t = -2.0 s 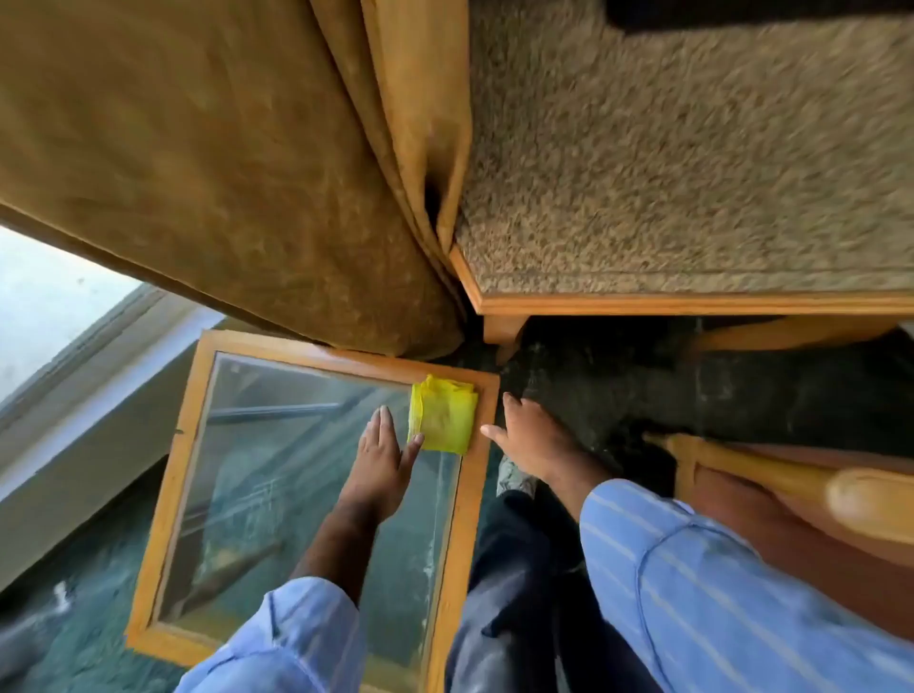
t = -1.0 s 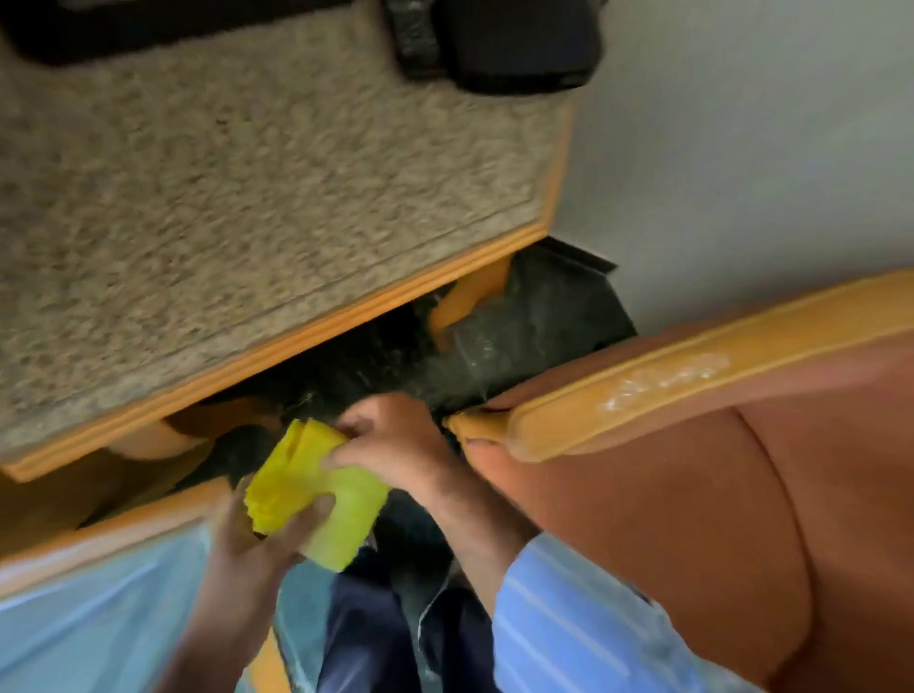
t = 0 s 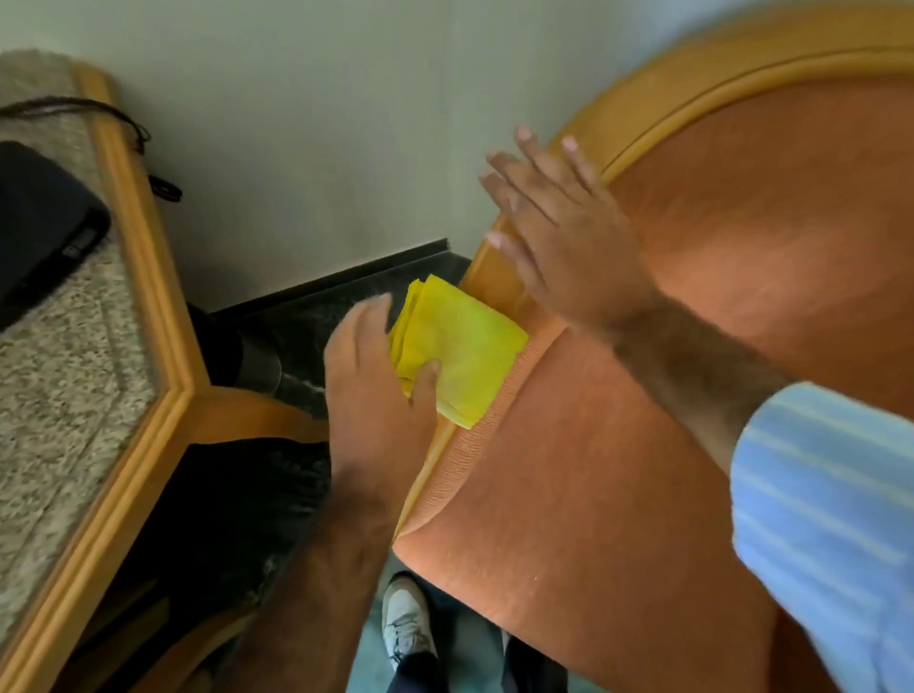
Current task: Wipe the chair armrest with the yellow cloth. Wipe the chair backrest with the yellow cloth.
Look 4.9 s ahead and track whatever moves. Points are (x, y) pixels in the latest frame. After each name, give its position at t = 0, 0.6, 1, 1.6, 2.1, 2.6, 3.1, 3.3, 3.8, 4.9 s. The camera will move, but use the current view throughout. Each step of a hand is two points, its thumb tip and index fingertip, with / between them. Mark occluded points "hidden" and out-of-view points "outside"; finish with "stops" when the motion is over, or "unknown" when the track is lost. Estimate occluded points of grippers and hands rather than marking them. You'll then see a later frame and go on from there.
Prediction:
folded yellow cloth: (454, 350) (437, 365) (419, 418) (467, 311) (316, 590) (390, 451) (455, 343) (427, 398) (435, 412) outside
left hand: (428, 360)/(391, 307) (493, 400)/(463, 330) (430, 518)/(402, 444) (506, 342)/(479, 272) (345, 635)/(347, 567) (433, 460)/(422, 401) (487, 379)/(472, 321) (457, 427)/(451, 365) (424, 369)/(405, 355) outside
right hand: (493, 229)/(496, 175) (508, 223)/(498, 170) (510, 219)/(498, 168) (511, 218)/(495, 171) (511, 223)/(494, 174) (514, 216)/(500, 169) (513, 216)/(497, 168) (513, 218)/(499, 171) (454, 426)/(471, 418) outside

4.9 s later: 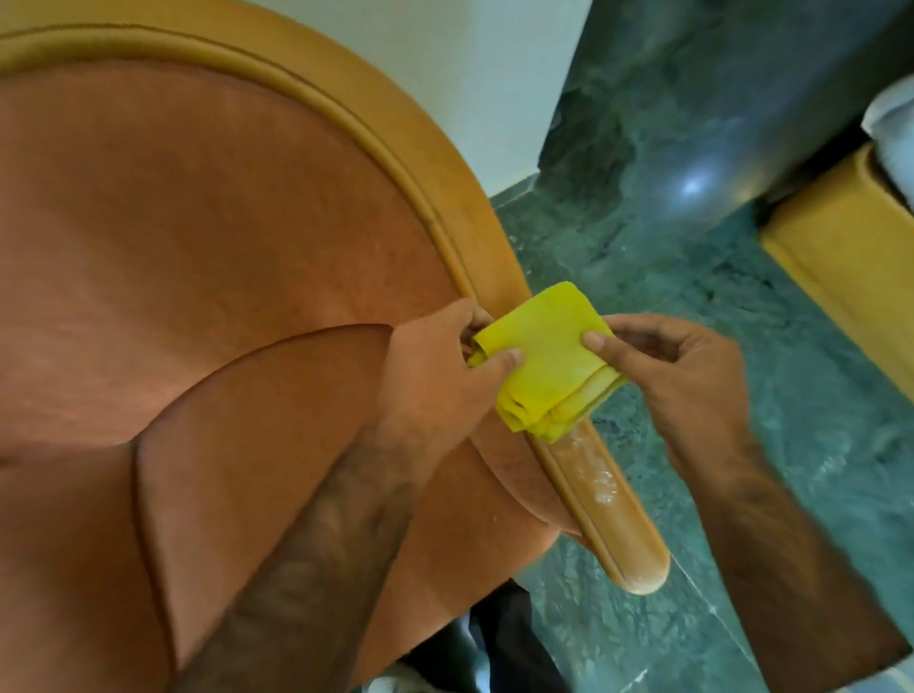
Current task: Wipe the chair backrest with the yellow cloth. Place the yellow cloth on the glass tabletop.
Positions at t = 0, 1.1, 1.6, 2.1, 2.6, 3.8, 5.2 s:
folded yellow cloth: (550, 360) (542, 402) (614, 517) (514, 314) (556, 427) (507, 348) outside
left hand: (516, 349)/(495, 339) (477, 247)/(471, 175) (478, 246)/(474, 172) (480, 247)/(474, 173) (482, 247)/(473, 173) (469, 343)/(453, 343) outside
right hand: (580, 341)/(592, 326) (527, 416)/(557, 358) (582, 532)/(613, 467) (474, 332)/(522, 276) (541, 463)/(573, 400) (533, 329)/(536, 308) outside

